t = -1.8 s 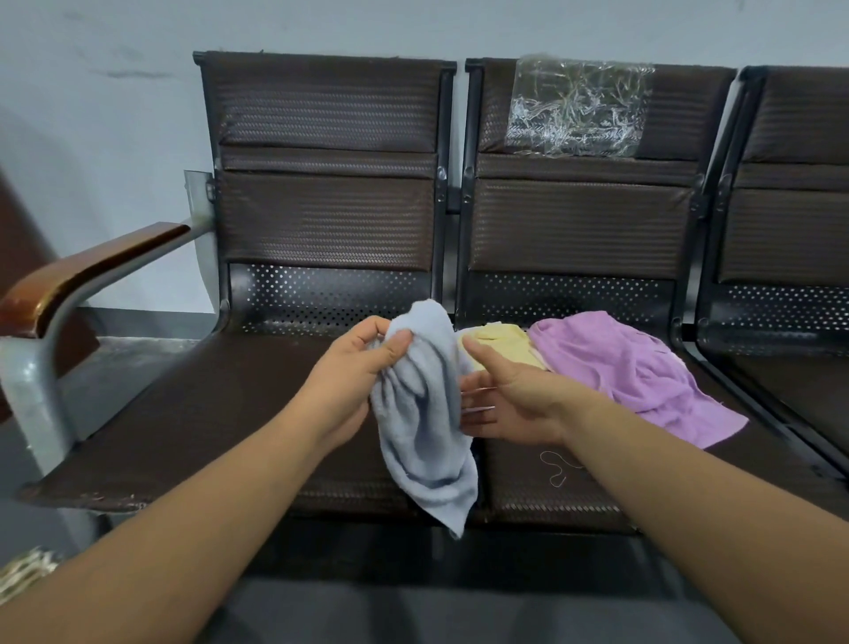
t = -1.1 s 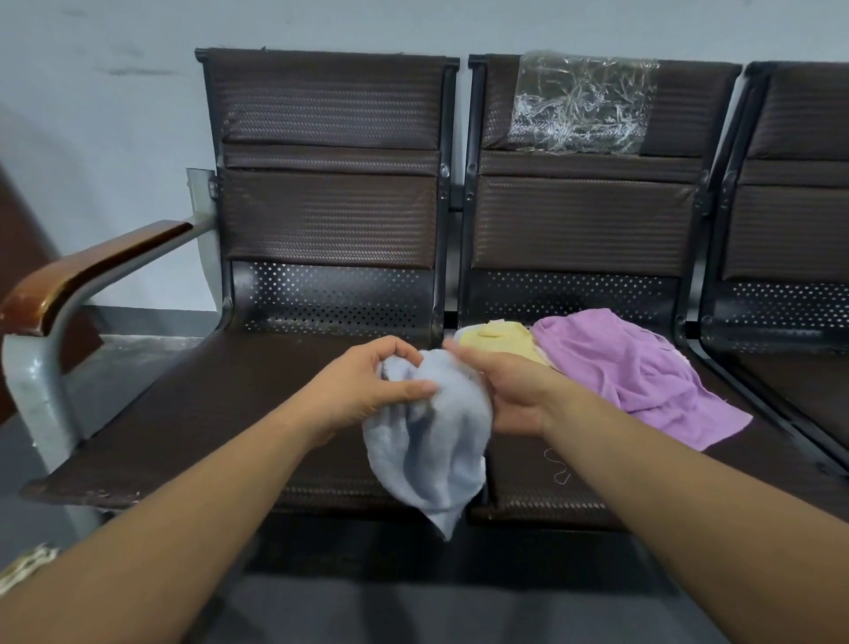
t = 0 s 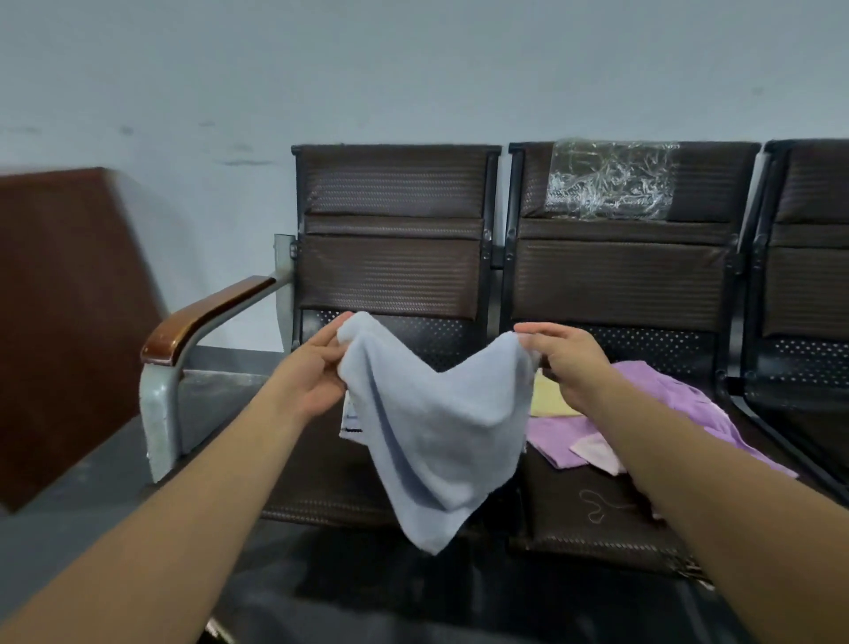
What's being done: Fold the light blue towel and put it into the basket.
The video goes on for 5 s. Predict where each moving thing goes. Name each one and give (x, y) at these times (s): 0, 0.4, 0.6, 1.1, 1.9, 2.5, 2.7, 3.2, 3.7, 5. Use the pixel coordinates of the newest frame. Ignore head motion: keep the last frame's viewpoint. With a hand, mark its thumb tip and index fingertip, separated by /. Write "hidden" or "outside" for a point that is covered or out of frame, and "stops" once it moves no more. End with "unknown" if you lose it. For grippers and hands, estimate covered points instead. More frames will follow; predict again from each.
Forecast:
light blue towel: (435, 425) (435, 373) (422, 376) (409, 395) (376, 320) (362, 454) (371, 457) (366, 449) (377, 442) (398, 449)
left hand: (350, 352)/(357, 317) (299, 275)/(306, 270) (292, 311)/(290, 290) (286, 296)/(287, 294) (263, 290)/(272, 286) (251, 476)/(246, 479) (276, 424)/(275, 426) (299, 410)/(287, 401) (300, 445)/(285, 448) (351, 456)/(332, 469)
right hand: (519, 341)/(512, 331) (551, 273)/(535, 247) (546, 289)/(531, 272) (496, 311)/(498, 307) (478, 294)/(475, 290) (478, 456)/(477, 447) (469, 421)/(469, 421) (416, 403)/(421, 389) (311, 466)/(330, 440) (373, 476)/(376, 456)

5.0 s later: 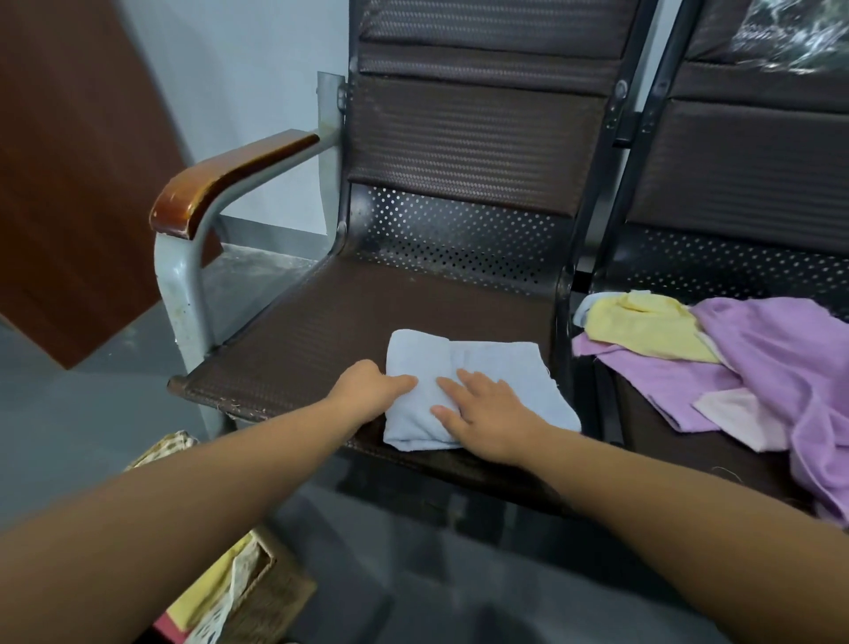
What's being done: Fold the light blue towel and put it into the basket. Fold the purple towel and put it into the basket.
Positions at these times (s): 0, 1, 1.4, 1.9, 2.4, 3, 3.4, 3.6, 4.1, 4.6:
light blue towel: (471, 378) (525, 412) (532, 411) (473, 318) outside outside outside outside outside outside
left hand: (411, 379)/(388, 394) (483, 372)/(477, 373) (510, 375)/(482, 385) (436, 282)/(443, 267) outside outside outside outside outside (31, 467)/(47, 457)
right hand: (437, 409)/(440, 380) (541, 383)/(553, 382) (547, 398)/(551, 404) (487, 289)/(478, 302) (23, 333)/(67, 319) (41, 618)/(50, 605) outside/(38, 626) outside/(53, 635) outside (87, 451)/(127, 415)

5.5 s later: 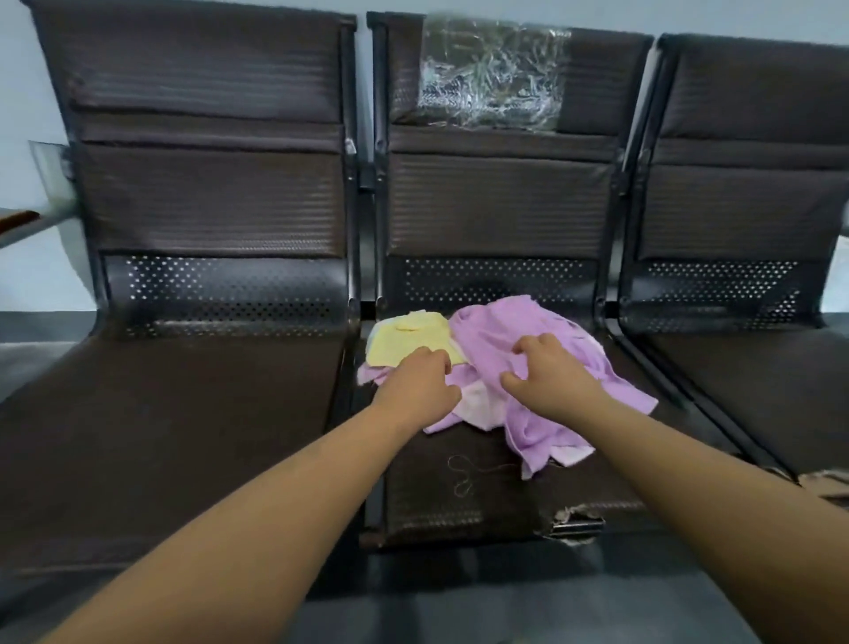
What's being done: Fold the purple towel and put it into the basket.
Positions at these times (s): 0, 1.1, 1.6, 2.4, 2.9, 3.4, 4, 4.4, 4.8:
purple towel: (537, 372) (535, 434) (443, 376) (248, 458) (137, 511) (77, 484) (104, 467) (94, 491) (80, 473)
left hand: (450, 386)/(446, 371) (506, 363)/(516, 346) (371, 331)/(434, 364) (228, 371)/(201, 420) (149, 365)/(178, 379) (20, 334)/(59, 352) (46, 391)/(68, 358) (75, 379)/(93, 362) (73, 401)/(98, 355)
right hand: (502, 378)/(517, 353) (513, 362)/(505, 397) (446, 281)/(453, 287) (304, 382)/(303, 389) (189, 456)/(198, 440) (143, 366)/(170, 377) (139, 347)/(138, 357) (129, 384)/(133, 374) (97, 363)/(108, 400)

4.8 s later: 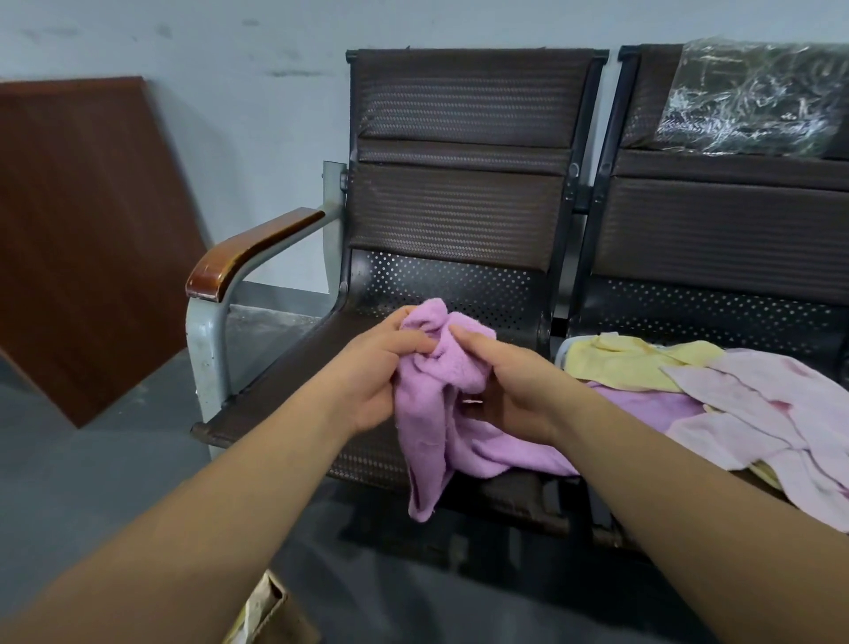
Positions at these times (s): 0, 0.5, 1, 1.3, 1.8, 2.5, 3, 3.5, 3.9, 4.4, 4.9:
purple towel: (444, 405) (446, 398) (445, 434) (455, 389) (503, 314) (481, 345) (444, 280) (436, 288) (424, 382) (420, 403) (431, 428)
left hand: (438, 351)/(450, 321) (370, 327)/(381, 314) (377, 380)/(384, 332) (321, 301)/(345, 304) (346, 167)/(362, 141) (348, 214)/(350, 191) (322, 123)/(320, 132) (315, 267)/(325, 246) (303, 415)/(308, 402) (308, 460)/(308, 456) (342, 371)/(345, 378)
right hand: (450, 327)/(433, 357) (516, 305)/(499, 314) (512, 362)/(497, 344) (567, 305)/(559, 302) (654, 114)/(638, 129) (604, 204)/(598, 198) (551, 153)/(548, 141) (545, 250)/(545, 245) (547, 408)/(541, 406) (550, 446)/(548, 441) (495, 369)/(497, 376)

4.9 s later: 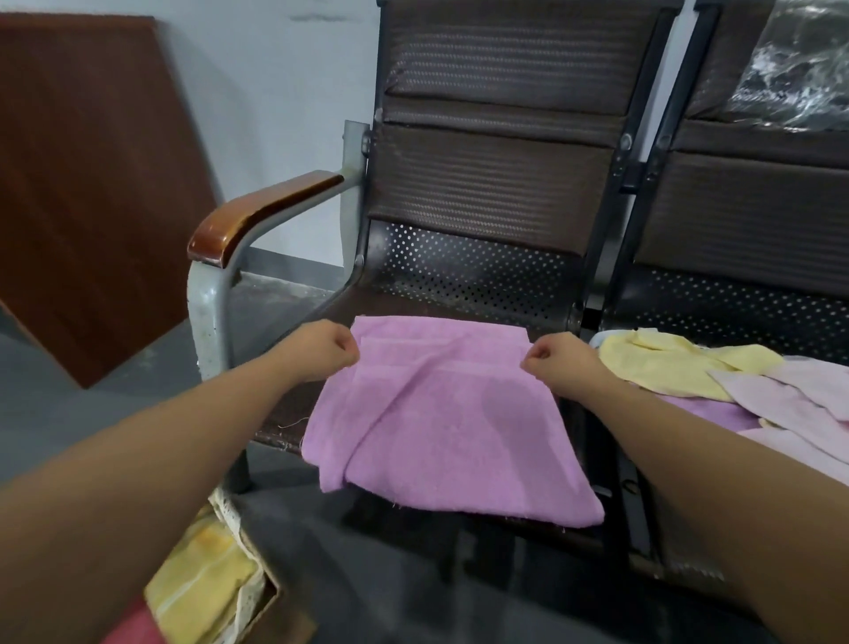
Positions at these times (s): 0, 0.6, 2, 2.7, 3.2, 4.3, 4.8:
purple towel: (448, 422) (447, 440) (437, 440) (440, 377) (452, 424) (450, 410) (450, 411)
left hand: (354, 353)/(356, 360) (381, 342)/(380, 339) (371, 317)/(371, 319) (353, 256)/(351, 260) (347, 414)/(352, 404) (340, 403)/(331, 408) (430, 370)/(426, 361)
right hand: (525, 362)/(526, 370) (509, 345)/(510, 343) (512, 333)/(518, 317) (552, 274)/(541, 276) (592, 412)/(585, 414) (408, 438)/(416, 403) (464, 349)/(447, 379)

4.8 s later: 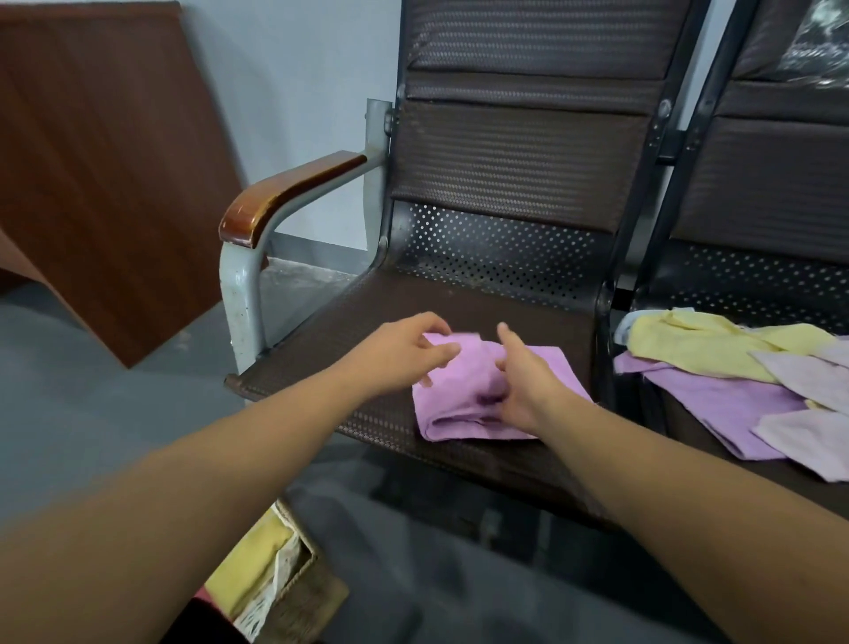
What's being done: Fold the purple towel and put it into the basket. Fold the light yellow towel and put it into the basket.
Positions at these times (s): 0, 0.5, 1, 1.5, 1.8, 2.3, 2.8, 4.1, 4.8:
purple towel: (478, 388) (484, 380) (479, 386) (500, 386) (508, 389) (514, 396) (415, 334) (223, 534) (236, 541)
left hand: (458, 346)/(453, 337) (414, 382)/(403, 395) (426, 372)/(408, 380) (507, 342)/(498, 341) (466, 365)/(462, 372) (495, 358)/(478, 380) (395, 308)/(410, 307) (201, 524)/(196, 519) (244, 546)/(247, 495)
right hand: (491, 326)/(473, 357) (485, 389)/(476, 376) (452, 397)/(446, 378) (535, 334)/(507, 370) (527, 373)/(531, 377) (537, 355)/(530, 390) (445, 315)/(451, 338) (226, 556)/(209, 512) (230, 572)/(240, 513)

